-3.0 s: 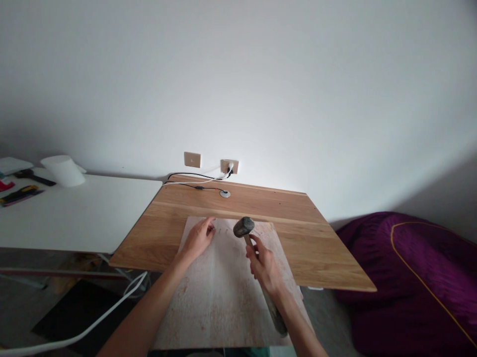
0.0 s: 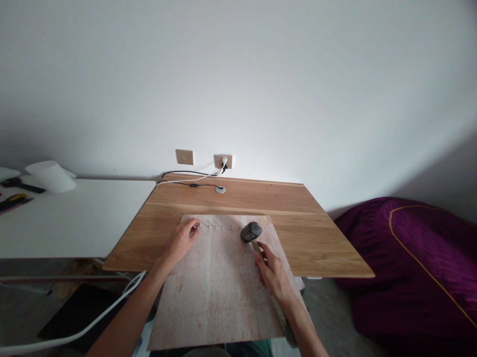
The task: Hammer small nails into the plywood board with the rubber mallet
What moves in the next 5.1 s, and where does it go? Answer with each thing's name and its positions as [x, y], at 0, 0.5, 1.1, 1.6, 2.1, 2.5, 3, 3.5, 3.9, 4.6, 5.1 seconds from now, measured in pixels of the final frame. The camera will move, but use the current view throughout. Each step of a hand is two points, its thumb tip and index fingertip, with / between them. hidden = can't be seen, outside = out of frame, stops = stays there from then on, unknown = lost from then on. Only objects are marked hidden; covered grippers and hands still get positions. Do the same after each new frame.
rubber mallet with black head and pale handle: [265, 267] [265, 266] [265, 266] [265, 266] [259, 264] [221, 244] stops
left hand: [195, 228]/[200, 227] [195, 229]/[200, 227] [196, 229]/[201, 227] [197, 229]/[201, 228] [198, 229]/[202, 228] [197, 228]/[201, 217] stops
right hand: [255, 250]/[253, 245] [256, 250]/[253, 245] [255, 250]/[253, 245] [255, 250]/[253, 244] [250, 244]/[248, 238] [212, 231]/[209, 225] [212, 234]/[208, 228] stops

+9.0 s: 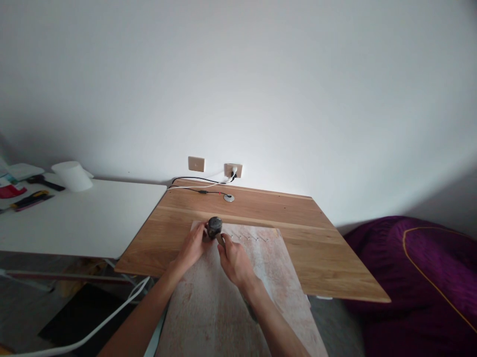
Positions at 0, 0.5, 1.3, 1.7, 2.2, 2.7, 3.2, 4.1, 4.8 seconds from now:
rubber mallet with black head and pale handle: [230, 259] [243, 264] [264, 290] [254, 287] [342, 277] stops
square plywood board: [237, 286] [237, 286] [237, 286] [237, 286] [237, 286] [237, 286] [238, 285] [281, 284] [318, 275]
left hand: [210, 238]/[211, 227] [213, 240]/[212, 225] [210, 236]/[212, 231] [210, 234]/[212, 228] [189, 292]/[188, 264] [169, 270]/[173, 262] [162, 272]/[167, 261] [207, 256]/[219, 264] [247, 237]/[266, 240]
right hand: [222, 246]/[218, 237] [236, 246]/[236, 240] [262, 276]/[258, 285] [250, 296]/[242, 290] [266, 347]/[266, 307] [301, 319]/[301, 291] [309, 310]/[306, 293] [339, 307]/[340, 294] [371, 290]/[376, 287]

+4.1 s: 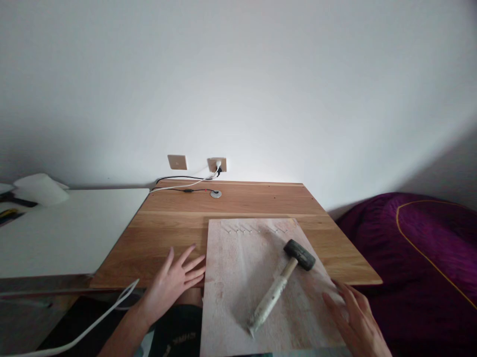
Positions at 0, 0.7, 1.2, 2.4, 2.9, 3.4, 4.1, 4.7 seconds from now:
square plywood board: [267, 280] [306, 265] stops
left hand: [184, 262]/[199, 268] [230, 235]/[251, 236] [228, 238]/[235, 239] [226, 240]/[232, 241] [206, 231]/[239, 239] [200, 239]/[239, 256] [194, 247]/[237, 255] [191, 239]/[237, 237]
right hand: [328, 295]/[330, 281] [361, 274]/[366, 269] [355, 273]/[359, 269] [356, 272]/[360, 270] [356, 272]/[360, 270] [355, 272]/[360, 269] [355, 271]/[369, 267] [354, 272]/[363, 266]

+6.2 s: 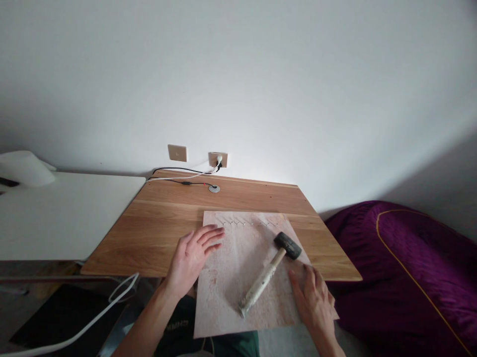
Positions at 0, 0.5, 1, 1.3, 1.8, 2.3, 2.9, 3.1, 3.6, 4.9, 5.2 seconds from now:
rubber mallet with black head and pale handle: [274, 265] [274, 265] [274, 265] [274, 265] [242, 266] [245, 271] [246, 272] [244, 274] stops
square plywood board: [255, 268] [232, 271] [218, 272] stops
left hand: [194, 228]/[216, 227] [188, 227]/[196, 225] [197, 224]/[195, 218] [202, 227]/[205, 221] stops
right hand: [295, 274]/[304, 264] [273, 283]/[284, 266] [277, 273]/[282, 256] [262, 247]/[265, 235] [257, 245]/[257, 237] [261, 251]/[263, 242] stops

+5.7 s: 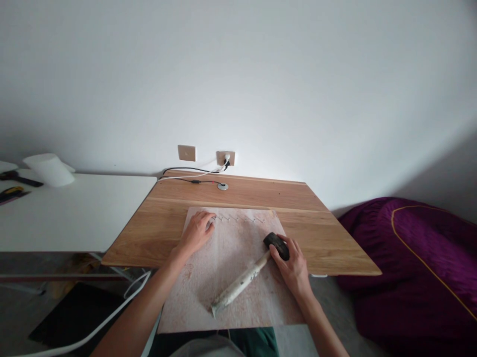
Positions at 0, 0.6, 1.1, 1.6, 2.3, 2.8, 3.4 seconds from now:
left hand: [210, 223]/[217, 217] [214, 220]/[218, 218] [211, 214]/[215, 212] [211, 208]/[211, 210] [207, 219]/[214, 213] stops
right hand: [271, 245]/[274, 238] [264, 217]/[263, 217] [263, 217]/[263, 219] [266, 217]/[263, 220] [267, 219]/[261, 219] [266, 219]/[264, 221] [261, 218]/[260, 222]

